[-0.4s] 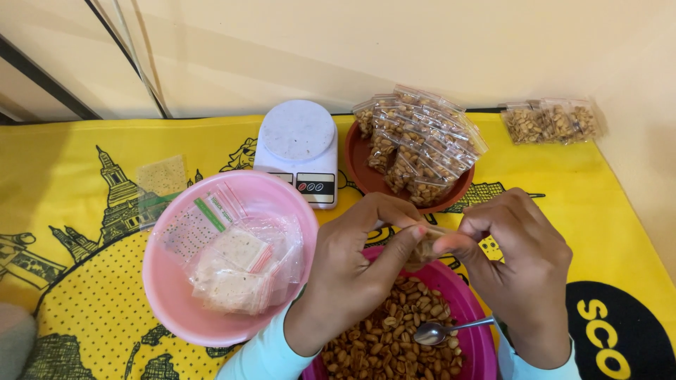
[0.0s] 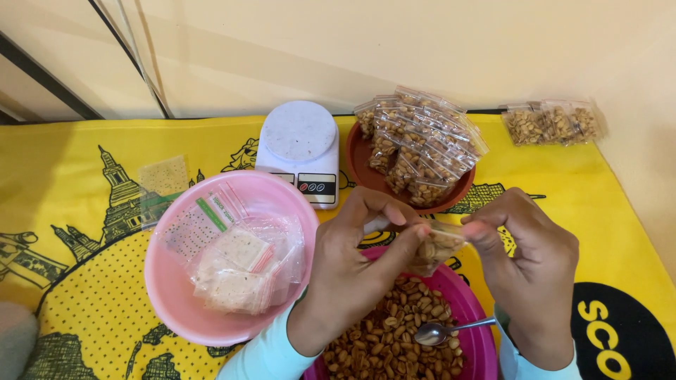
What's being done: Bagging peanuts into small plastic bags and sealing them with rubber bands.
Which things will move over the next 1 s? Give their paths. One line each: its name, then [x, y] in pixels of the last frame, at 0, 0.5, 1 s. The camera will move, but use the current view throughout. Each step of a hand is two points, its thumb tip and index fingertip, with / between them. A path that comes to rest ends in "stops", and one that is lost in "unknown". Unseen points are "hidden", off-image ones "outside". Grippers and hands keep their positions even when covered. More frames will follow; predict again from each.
small clear bag of peanuts: [434, 247] [433, 228] [449, 226]
left hand: [420, 227]/[395, 221] [423, 224]/[394, 183] [438, 253]/[430, 215]
right hand: [465, 224]/[467, 235] [433, 253]/[430, 208] [446, 248]/[451, 198]

